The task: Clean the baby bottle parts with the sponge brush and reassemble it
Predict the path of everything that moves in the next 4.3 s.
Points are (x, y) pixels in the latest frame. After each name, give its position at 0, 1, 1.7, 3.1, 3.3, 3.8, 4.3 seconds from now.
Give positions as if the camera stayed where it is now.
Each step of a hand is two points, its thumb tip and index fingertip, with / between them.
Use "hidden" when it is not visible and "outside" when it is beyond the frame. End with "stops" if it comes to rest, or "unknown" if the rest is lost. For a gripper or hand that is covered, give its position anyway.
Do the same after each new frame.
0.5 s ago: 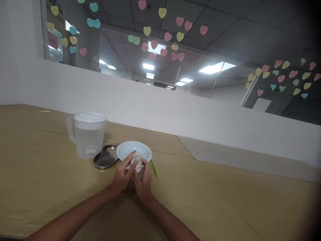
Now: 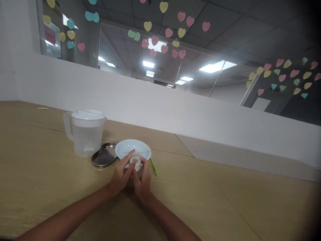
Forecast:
clear dome bottle cap: (136, 159) (137, 162) (145, 158) (128, 152) stops
left hand: (133, 163)/(134, 151) (134, 176)/(136, 166) (135, 176)/(137, 164) (140, 176)/(137, 163) stops
right hand: (135, 167)/(138, 158) (135, 167)/(139, 158) (139, 164)/(145, 152) (149, 154)/(144, 155) (145, 158)/(141, 156) (133, 169)/(134, 159) (147, 157)/(148, 149)

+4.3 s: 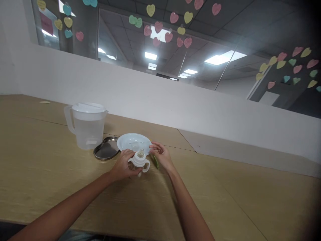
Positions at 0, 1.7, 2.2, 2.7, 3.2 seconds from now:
white screw collar ring: (139, 158) (144, 151) (149, 137) (165, 129) (161, 141)
clear silicone nipple: (141, 153) (148, 144) (154, 131) (173, 125) (166, 136)
clear straw with round disc: hidden hidden (145, 151) (148, 137) (139, 149)
left hand: (141, 168)/(140, 157) (142, 168)/(141, 154) (145, 151)/(146, 144) (144, 136)/(145, 136) (137, 147)/(139, 149)
right hand: (149, 151)/(150, 143) (148, 149)/(143, 147) (154, 135)/(147, 135) (172, 127)/(165, 127) (165, 139)/(160, 141)

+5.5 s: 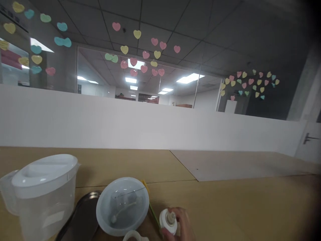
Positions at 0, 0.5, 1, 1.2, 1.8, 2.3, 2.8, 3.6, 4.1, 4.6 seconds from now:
white screw collar ring: (168, 222) (159, 240) (150, 209) (149, 202) (147, 213) (143, 234) (142, 236) (139, 212) (137, 214) (135, 219)
clear silicone nipple: (171, 218) (164, 240) (153, 209) (152, 212) (146, 223) (139, 234) (136, 234) (110, 221) (111, 223) hidden
right hand: (162, 227)/(169, 215) outside/(161, 232) (144, 209)/(152, 204) (144, 205)/(149, 205) (148, 211)/(145, 218) (137, 235)/(136, 225) (139, 234)/(141, 220) (135, 215)/(141, 201) (135, 212)/(133, 209) (135, 210)/(134, 213)

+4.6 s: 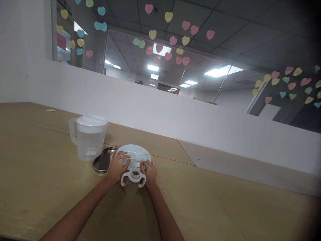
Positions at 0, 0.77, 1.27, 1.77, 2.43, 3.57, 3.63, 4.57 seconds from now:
translucent water pitcher with white lid: (91, 138) (91, 138) (91, 138) (92, 137) (96, 131) (118, 145) (119, 147) (119, 156)
left hand: (129, 158)/(131, 158) (61, 141)/(46, 135) (76, 137)/(75, 135) (75, 129)/(80, 133) (75, 119)/(78, 125) (115, 128)/(113, 126) (114, 128)/(113, 126) (121, 137)/(119, 133)
right hand: (142, 163)/(140, 165) (146, 168)/(141, 164) (130, 178)/(135, 165) (132, 179)/(138, 163) (136, 176)/(137, 166) stops

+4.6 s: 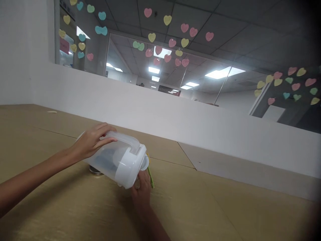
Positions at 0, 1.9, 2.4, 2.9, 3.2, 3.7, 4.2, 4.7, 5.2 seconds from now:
translucent water pitcher with white lid: (114, 158) hidden (76, 144) stops
yellow sponge brush with green handle: (150, 175) (150, 175) (150, 175) (150, 175) (148, 167) (147, 168) (156, 163) (159, 154) (153, 154)
right hand: (133, 178)/(134, 170) (132, 177)/(134, 170) (161, 169)/(162, 166) (149, 175)/(152, 172) (147, 177)/(147, 173) (150, 176)/(148, 175) (156, 172)/(155, 171) (161, 167)/(161, 166) (156, 166)/(155, 165)

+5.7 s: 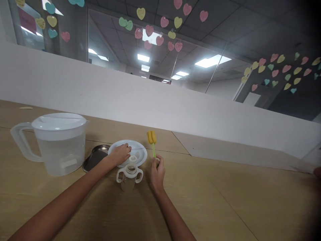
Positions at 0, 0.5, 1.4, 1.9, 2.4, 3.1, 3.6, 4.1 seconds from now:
clear straw with round disc: hidden hidden hidden hidden hidden (136, 140) (138, 134) (135, 133)
yellow sponge brush with green handle: (153, 147) (155, 148) (155, 148) (155, 148) (154, 147) (149, 147) (145, 146) (138, 147)
left hand: (129, 154)/(129, 153) (124, 156)/(128, 154) (123, 158)/(128, 157) (125, 151)/(132, 147) (131, 151)/(132, 152) (136, 141)/(136, 141) (137, 136)/(137, 135) (136, 133)/(134, 133)
right hand: (155, 158)/(154, 157) (154, 159)/(153, 157) (155, 159)/(154, 158) (154, 159)/(153, 157) (155, 158)/(153, 157) (149, 164)/(148, 160) (149, 163)/(148, 159) (145, 166)/(143, 162)

